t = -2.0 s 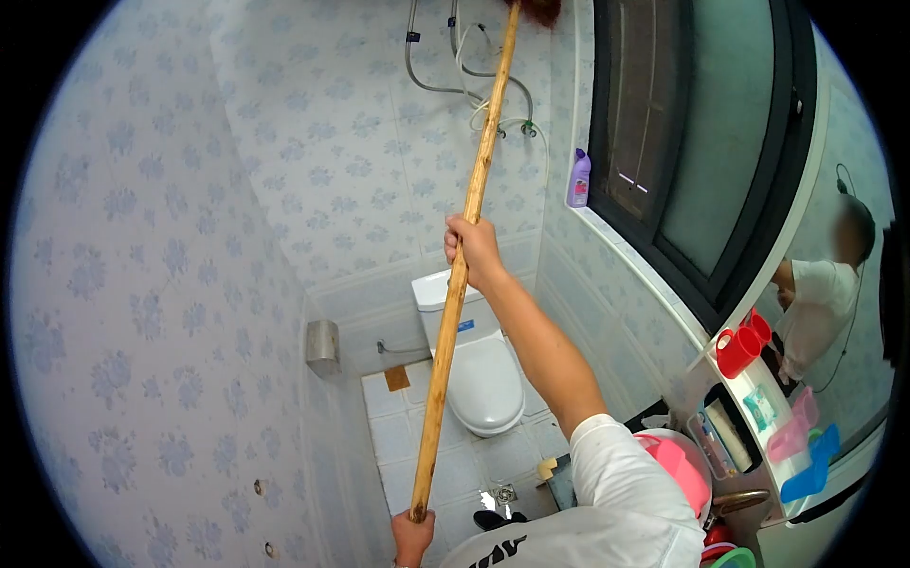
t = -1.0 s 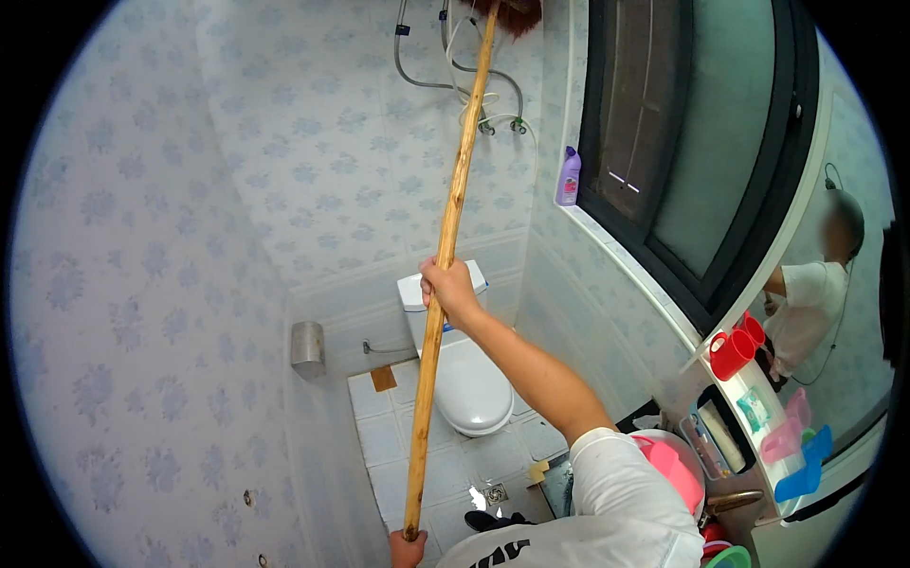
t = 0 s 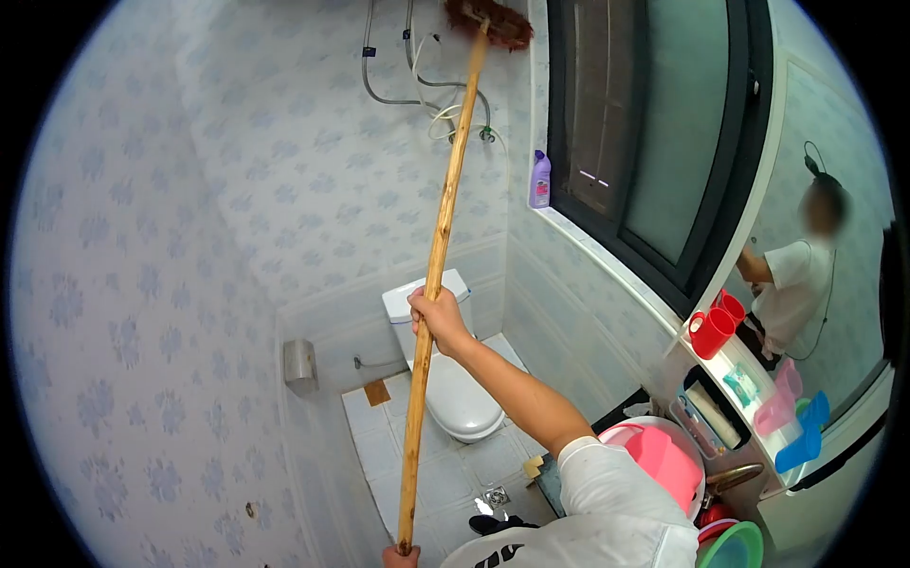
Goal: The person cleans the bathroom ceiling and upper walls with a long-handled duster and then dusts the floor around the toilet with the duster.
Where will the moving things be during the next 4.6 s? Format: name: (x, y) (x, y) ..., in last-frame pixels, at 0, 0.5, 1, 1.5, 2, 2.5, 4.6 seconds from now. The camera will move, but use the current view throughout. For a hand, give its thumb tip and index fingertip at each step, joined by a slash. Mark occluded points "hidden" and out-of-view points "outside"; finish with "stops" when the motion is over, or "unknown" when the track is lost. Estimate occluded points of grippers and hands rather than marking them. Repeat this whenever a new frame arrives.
wooden-handled mop with reddish-brown head: (441, 241) (440, 280) (451, 304) (453, 290) (463, 303) (472, 296) hidden
left hand: (419, 547)/(413, 555) (406, 562)/outside outside outside outside (409, 566)/outside unknown
right hand: (410, 301)/(415, 303) (410, 335)/(413, 336) (420, 360)/(423, 363) (420, 340)/(424, 344) (427, 357)/(431, 361) (435, 344)/(438, 346) unknown

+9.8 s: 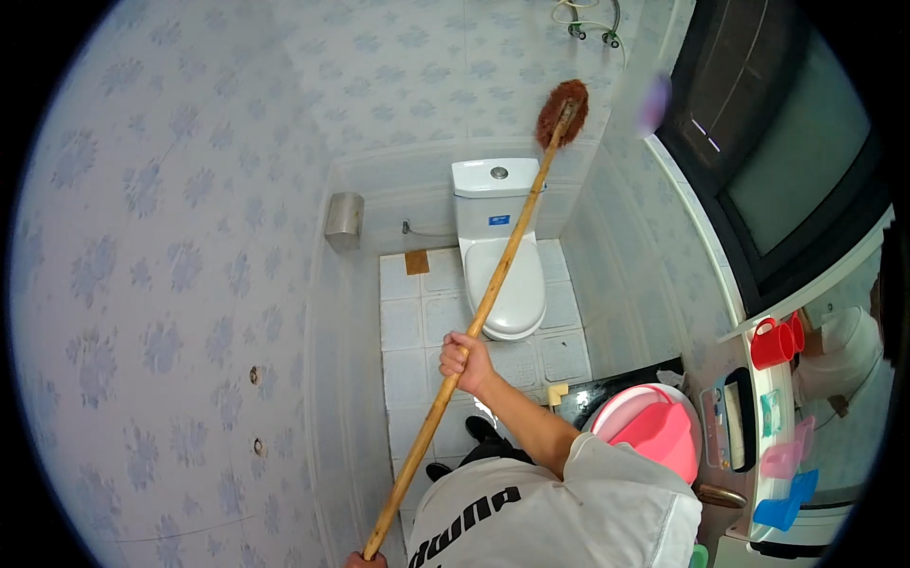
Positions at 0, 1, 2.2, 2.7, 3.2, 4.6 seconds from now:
wooden-handled mop with reddish-brown head: (500, 273) (430, 293) (524, 262) (457, 248) (352, 201) (399, 153)
left hand: (375, 551)/(366, 558) (390, 567)/outside (384, 516)/(371, 525) (385, 516)/(373, 521) (394, 519)/(386, 521) (374, 190)/(376, 207)
right hand: (453, 334)/(453, 343) (392, 391)/(396, 400) (471, 322)/(472, 329) (408, 358)/(410, 361) (327, 328)/(329, 324) (401, 215)/(409, 223)

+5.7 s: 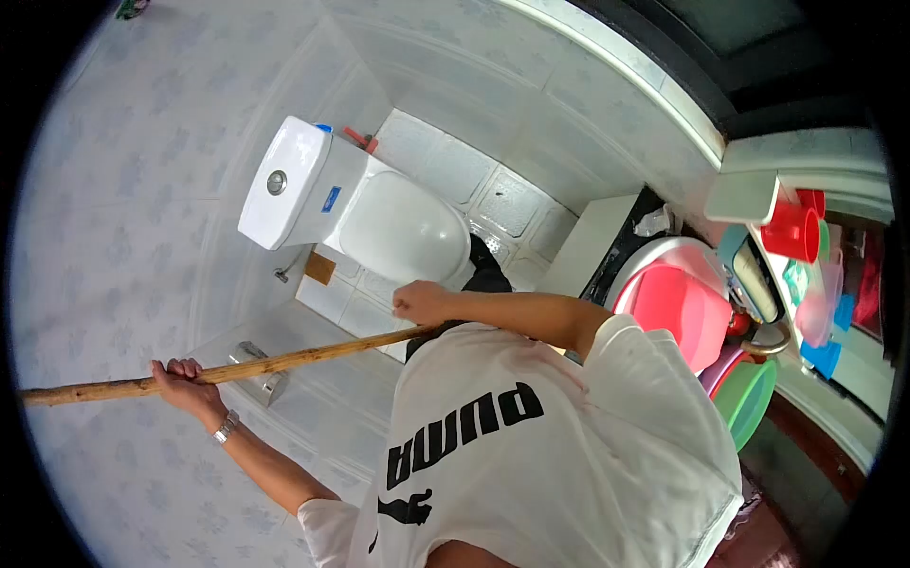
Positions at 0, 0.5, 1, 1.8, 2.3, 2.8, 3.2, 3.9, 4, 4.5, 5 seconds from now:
wooden-handled mop with reddish-brown head: (178, 381) (183, 359) (175, 334) (171, 294) (170, 295) (155, 317) (169, 311) (116, 317) (110, 322) (121, 322) (115, 328)
left hand: (151, 359)/(168, 370) (168, 339)/(184, 350) (178, 311)/(190, 323) (170, 272)/(191, 279) (168, 274)/(186, 275) (142, 317)/(160, 300) (158, 314)/(178, 291) (96, 324)/(116, 297) (89, 330)/(107, 303) (104, 330)/(124, 303) (96, 336)/(114, 308)
right hand: (395, 315)/(401, 308) (451, 278)/(454, 277) (452, 241)/(451, 244) (481, 193)/(483, 202) (500, 201)/(501, 210) (508, 206)/(509, 212) (505, 205)/(505, 213) (505, 207)/(506, 214) (503, 208)/(505, 216) (497, 210)/(498, 216) (496, 226)/(500, 230)

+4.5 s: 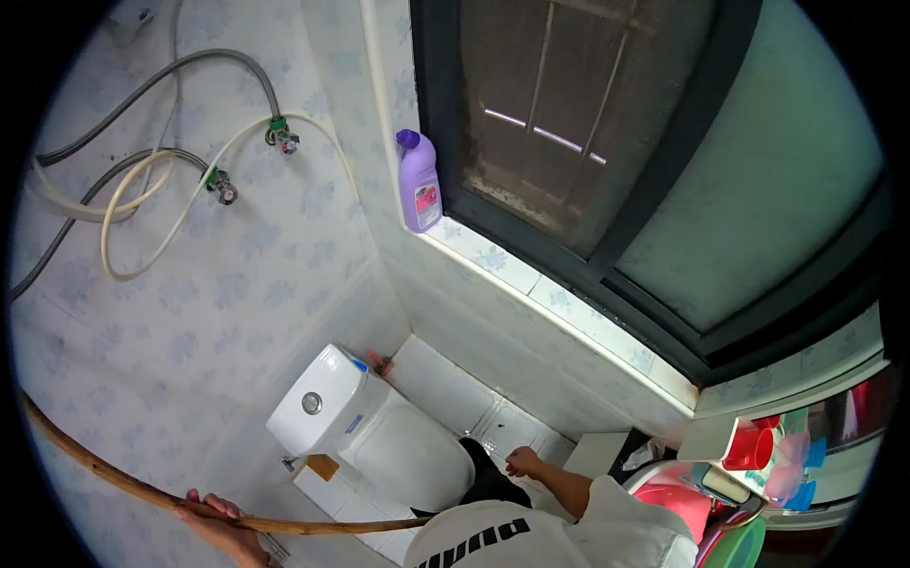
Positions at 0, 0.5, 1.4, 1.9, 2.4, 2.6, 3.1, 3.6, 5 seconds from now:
wooden-handled mop with reddish-brown head: (192, 508) (184, 510) (145, 502) (119, 494) (125, 475) (123, 460) (147, 468) (192, 496) (189, 483)
left hand: (174, 508)/(192, 492) (164, 509)/(182, 492) (119, 500)/(137, 479) (93, 490)/(109, 469) (87, 464)/(106, 445) (86, 449)/(109, 430) (165, 481)/(177, 445) (220, 504)/(244, 477) (160, 490)/(186, 460)
right hand: (505, 460)/(506, 464) (504, 473)/(507, 475) (397, 497)/(398, 491) (467, 469)/(470, 471) (428, 491)/(424, 479) (426, 496)/(419, 476) (450, 491)/(457, 481) (451, 493)/(457, 484) (434, 466)/(441, 458)

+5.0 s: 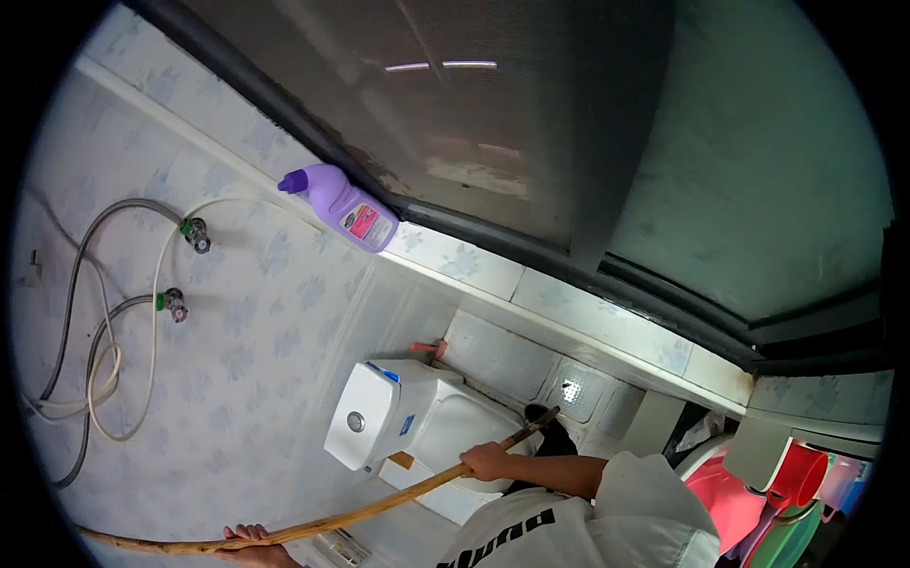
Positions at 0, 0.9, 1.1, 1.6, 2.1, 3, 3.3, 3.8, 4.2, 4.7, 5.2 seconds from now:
wooden-handled mop with reddish-brown head: (235, 542) (269, 543) (264, 541) (244, 541) (262, 550) (268, 561) (295, 561) (313, 539) (247, 530) (297, 487) (308, 480)
left hand: (214, 553)/(228, 528) (265, 551)/(282, 526) (246, 550)/(261, 525) (214, 550)/(226, 524) (238, 563)/(250, 539) outside outside outside outside outside/(369, 558) (362, 565)/(382, 555)
right hand: (464, 477)/(472, 466) (518, 471)/(522, 460) (502, 472)/(507, 462) (481, 462)/(487, 454) (489, 483)/(494, 474) (488, 555)/(498, 545) (515, 566)/(526, 556) outside/(554, 564) outside/(469, 557) (477, 564)/(490, 560) (492, 564)/(505, 558)

